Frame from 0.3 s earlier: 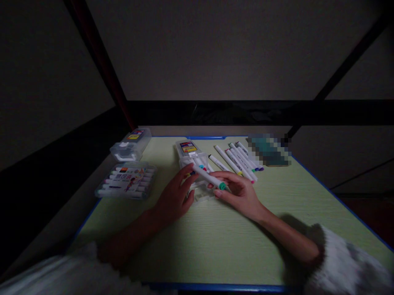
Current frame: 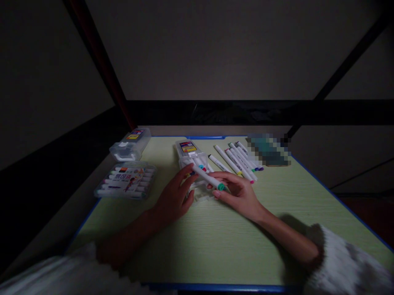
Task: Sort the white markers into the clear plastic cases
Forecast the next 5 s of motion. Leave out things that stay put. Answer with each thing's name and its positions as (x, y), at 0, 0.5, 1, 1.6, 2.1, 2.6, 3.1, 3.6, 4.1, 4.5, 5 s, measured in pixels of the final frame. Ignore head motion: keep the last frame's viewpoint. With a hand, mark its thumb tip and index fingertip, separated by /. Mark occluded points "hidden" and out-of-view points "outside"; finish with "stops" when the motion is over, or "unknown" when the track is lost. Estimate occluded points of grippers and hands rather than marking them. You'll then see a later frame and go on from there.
white marker with green cap: (207, 177) (206, 176) (203, 176) (200, 173) (198, 172) (194, 171) (193, 171) stops
left hand: (191, 190)/(200, 177) (194, 196)/(206, 187) (197, 203)/(211, 190) (195, 200)/(208, 187) (195, 197)/(205, 184) (193, 194)/(203, 178) (192, 192)/(204, 177) (193, 192)/(202, 178) (193, 192)/(202, 173) stops
right hand: (212, 193)/(207, 177) (212, 193)/(207, 176) (212, 195)/(205, 177) (211, 196)/(205, 178) (211, 195)/(205, 180) (210, 196)/(203, 180) (209, 199)/(200, 179) stops

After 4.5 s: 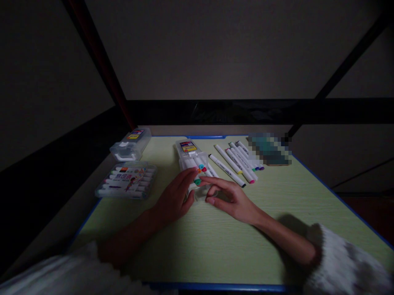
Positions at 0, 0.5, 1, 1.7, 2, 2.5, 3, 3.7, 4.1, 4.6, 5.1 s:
white marker with green cap: (191, 169) (190, 169) (190, 169) (189, 168) (189, 167) (188, 166) (188, 165) (188, 164) stops
left hand: (192, 190)/(201, 172) (192, 189)/(201, 171) (192, 189)/(201, 171) (191, 188)/(198, 169) (190, 188)/(197, 170) (190, 187)/(195, 172) (189, 186)/(195, 169) (188, 185)/(195, 169) (189, 185)/(197, 169) (188, 185)/(195, 168) (188, 184)/(194, 165)
right hand: (208, 200)/(199, 179) (207, 201)/(198, 179) (207, 200)/(199, 180) (206, 200)/(201, 194) (206, 204)/(200, 201) (206, 210)/(200, 210) stops

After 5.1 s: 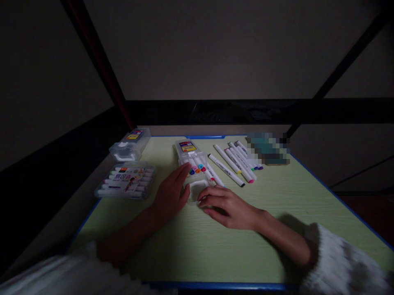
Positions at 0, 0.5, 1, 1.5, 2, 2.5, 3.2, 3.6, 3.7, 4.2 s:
left hand: (187, 184)/(193, 165) (189, 184)/(194, 164) (188, 186)/(195, 177) (189, 187)/(197, 183) (190, 188)/(196, 186) (189, 189)/(195, 188) (189, 190)/(195, 189) stops
right hand: (205, 212)/(199, 212) (205, 211)/(199, 212) (205, 211)/(200, 212) (207, 210)/(202, 212) (211, 204)/(205, 206) (230, 171)/(226, 168) (225, 176)/(224, 172) (225, 176)/(225, 174) stops

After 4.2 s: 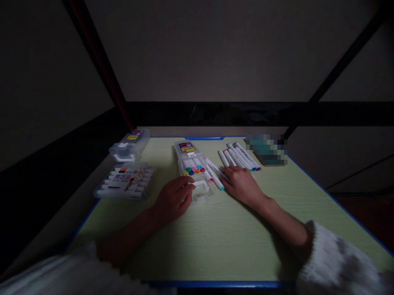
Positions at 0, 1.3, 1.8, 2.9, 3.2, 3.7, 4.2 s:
white marker with black cap: (221, 174) (220, 170) (225, 165) (224, 169) (223, 171) stops
right hand: (222, 178)/(223, 177) (224, 177)/(216, 170) (227, 174)/(220, 175) (229, 178)/(218, 172) stops

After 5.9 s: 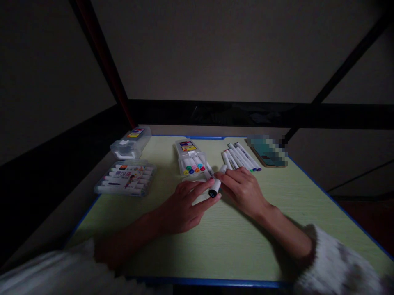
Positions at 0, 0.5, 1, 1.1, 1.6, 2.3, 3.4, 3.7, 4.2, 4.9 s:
white marker with black cap: (219, 180) (218, 182) (218, 185) (218, 186) (219, 188) (215, 192) (209, 189) (208, 187) (206, 184) (205, 183)
left hand: (200, 209)/(219, 197) (197, 205)/(217, 197) (197, 205)/(217, 199) (197, 205)/(217, 200) (196, 206)/(218, 202) (205, 216)/(217, 215) (208, 220)/(215, 220) (207, 218)/(214, 217) (202, 213)/(214, 212) (202, 212)/(212, 211)
right hand: (219, 181)/(214, 177) (218, 183)/(215, 180) (218, 185)/(217, 185) (218, 185)/(218, 186) (218, 186)/(219, 187) (219, 192)/(206, 186) (213, 199)/(200, 181) (213, 198)/(200, 177) (211, 197)/(203, 173) (210, 197)/(199, 175)

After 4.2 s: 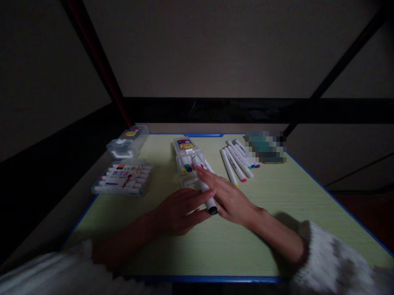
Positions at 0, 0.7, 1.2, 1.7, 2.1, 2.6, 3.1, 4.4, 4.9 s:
white marker with black cap: (204, 183) (203, 181) (202, 181) (201, 179) (200, 177) (200, 174) (200, 173) (197, 168) (194, 165)
left hand: (200, 212)/(212, 211) (200, 210)/(210, 210) (201, 211)/(215, 206) (198, 207)/(209, 206) (197, 207)/(210, 206) (195, 205)/(212, 204) (193, 202)/(209, 199) (189, 197)/(207, 189) (189, 193)/(205, 181)
right hand: (209, 196)/(200, 172) (208, 196)/(196, 174) (209, 197)/(202, 187) (209, 201)/(203, 201) (209, 201)/(200, 199) (209, 197)/(202, 195) (208, 197)/(198, 193) (209, 195)/(197, 188) (208, 193)/(200, 187)

